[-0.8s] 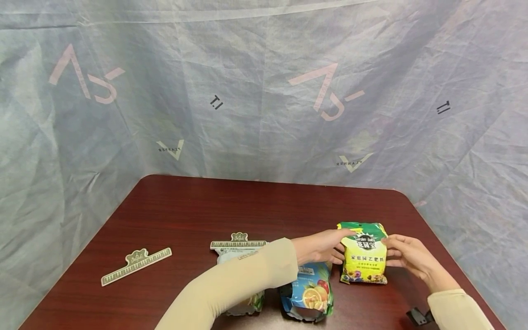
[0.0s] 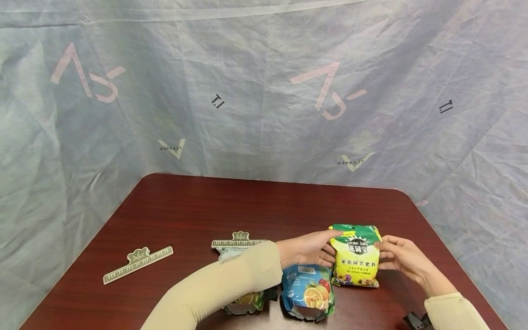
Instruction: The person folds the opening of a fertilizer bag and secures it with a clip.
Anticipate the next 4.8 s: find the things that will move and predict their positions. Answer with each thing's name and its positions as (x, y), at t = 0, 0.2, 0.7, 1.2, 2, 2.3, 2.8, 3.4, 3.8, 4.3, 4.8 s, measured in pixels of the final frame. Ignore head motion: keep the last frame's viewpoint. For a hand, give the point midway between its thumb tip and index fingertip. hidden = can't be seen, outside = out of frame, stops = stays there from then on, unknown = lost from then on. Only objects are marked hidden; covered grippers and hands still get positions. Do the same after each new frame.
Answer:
yellow and green fertilizer bag: (356, 256) (356, 257) (357, 262) (360, 263) (364, 268) (365, 268) (365, 269) (362, 269) (360, 273) stops
left hand: (342, 235) (341, 236) (341, 248) (345, 258) (347, 272) (346, 271) (344, 264) (341, 250) (341, 255) stops
right hand: (378, 247) (380, 250) (383, 255) (385, 260) (390, 267) (393, 264) unknown

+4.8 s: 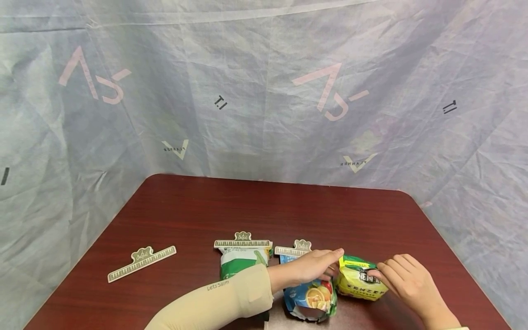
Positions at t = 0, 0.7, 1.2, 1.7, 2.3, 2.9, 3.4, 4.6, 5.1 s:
left hand: (344, 256) (340, 267) (333, 254) (349, 264) (354, 269) (349, 268) (342, 266) (337, 271) (338, 275)
right hand: (376, 273) (376, 272) (376, 272) (376, 273) (376, 272) (377, 273) (381, 275) (388, 276) (388, 276)

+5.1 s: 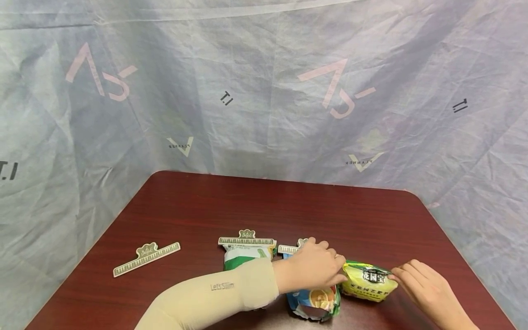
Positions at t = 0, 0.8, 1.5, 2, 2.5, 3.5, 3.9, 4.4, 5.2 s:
white piano-key clip: (147, 258) (147, 258) (147, 258) (147, 258) (147, 258) (147, 258) (147, 258) (147, 258) (161, 252)
left hand: (342, 275) (283, 235) (254, 226) (238, 225) (222, 227) (180, 235) (170, 237) (164, 241) (157, 251)

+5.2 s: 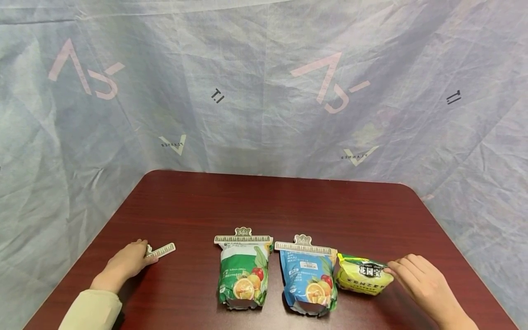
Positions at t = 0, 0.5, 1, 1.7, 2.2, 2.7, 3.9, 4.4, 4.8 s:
white piano-key clip: (151, 255) (152, 256) (154, 258) (158, 259) (160, 255) (168, 248) (194, 233) (203, 230) (214, 229)
left hand: (152, 252) (153, 260) (156, 261) (161, 249) (161, 251) (167, 249) (196, 229) (207, 226) (218, 225)

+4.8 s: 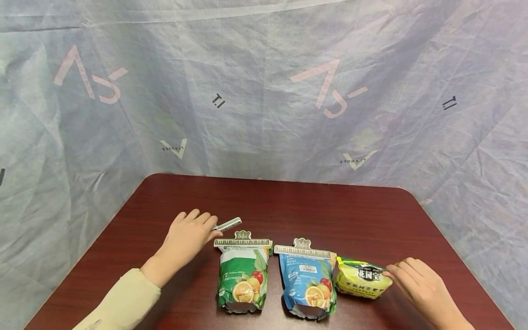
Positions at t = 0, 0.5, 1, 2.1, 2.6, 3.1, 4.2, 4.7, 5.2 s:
white piano-key clip: (216, 228) (231, 227) (248, 228) (283, 239) (311, 245) (338, 254) (357, 265) (360, 265) (367, 266)
left hand: (218, 228) (233, 229) (250, 231) (281, 242) (305, 248) (331, 255) (351, 265) (353, 267) (355, 259)

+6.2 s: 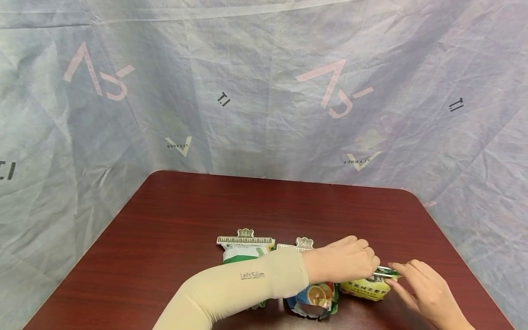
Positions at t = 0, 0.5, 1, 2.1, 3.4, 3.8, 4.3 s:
white piano-key clip: (380, 271) (386, 274) (389, 274) (392, 277) (376, 272) stops
left hand: (368, 263) (376, 267) (382, 271) (384, 273) (379, 266) (370, 268) (355, 267)

